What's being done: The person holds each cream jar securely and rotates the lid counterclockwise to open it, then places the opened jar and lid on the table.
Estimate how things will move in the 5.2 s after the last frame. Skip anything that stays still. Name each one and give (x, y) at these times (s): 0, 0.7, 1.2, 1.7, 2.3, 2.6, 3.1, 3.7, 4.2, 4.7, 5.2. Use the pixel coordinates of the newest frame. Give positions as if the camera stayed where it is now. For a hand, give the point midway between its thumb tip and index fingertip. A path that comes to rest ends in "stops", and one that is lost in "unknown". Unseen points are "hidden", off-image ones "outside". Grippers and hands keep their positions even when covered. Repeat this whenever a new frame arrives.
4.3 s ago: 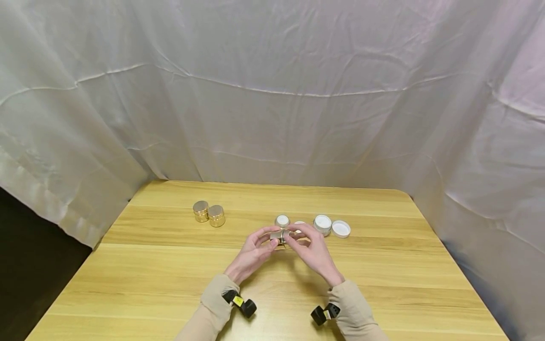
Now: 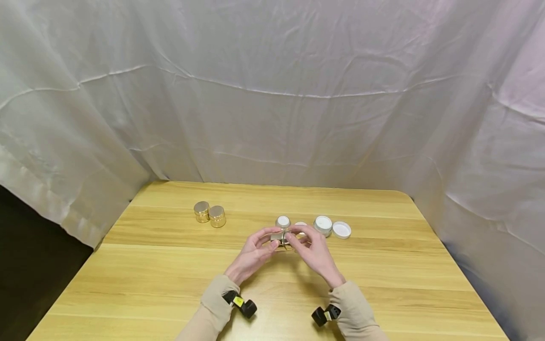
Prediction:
gold cream jar: (276, 240) (276, 240) (276, 240) (275, 238) (276, 231) (272, 230) (265, 227) (255, 221) (245, 217) (237, 217) (237, 218)
gold lid with white lining: (287, 240) (287, 239) (288, 239) (289, 238) (292, 232) (292, 233) (288, 233) (276, 241) (263, 241) (260, 234) (263, 226)
left hand: (282, 237) (282, 238) (282, 238) (281, 236) (272, 230) (273, 230) (269, 229) (258, 221) (249, 217) (241, 217) (242, 218)
right hand: (289, 233) (289, 232) (287, 236) (289, 237) (295, 230) (293, 229) (291, 231) (278, 240) (264, 240) (260, 234) (265, 225)

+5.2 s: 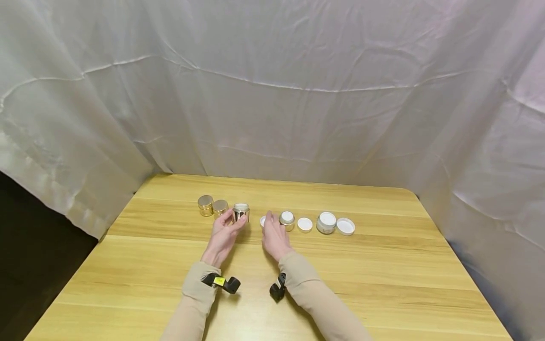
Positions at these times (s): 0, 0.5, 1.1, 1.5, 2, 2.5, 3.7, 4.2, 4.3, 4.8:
gold cream jar: (241, 213) (241, 217) (241, 220) (247, 218) stops
left hand: (246, 213) (245, 217) (245, 221) (251, 218) (254, 218) (249, 218) (222, 214) stops
right hand: (269, 220) (268, 228) (272, 242) (273, 246) stops

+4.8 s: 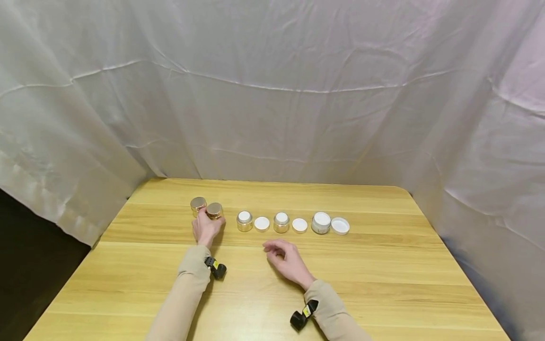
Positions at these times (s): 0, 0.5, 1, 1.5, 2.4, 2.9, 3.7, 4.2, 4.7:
gold cream jar with lid: (215, 213) (218, 210) (235, 211) (260, 222) (270, 233) stops
left hand: (219, 215) (225, 210) (240, 209) (262, 221) (272, 228) stops
right hand: (267, 251) (267, 250) (272, 240) (285, 229) (278, 229) stops

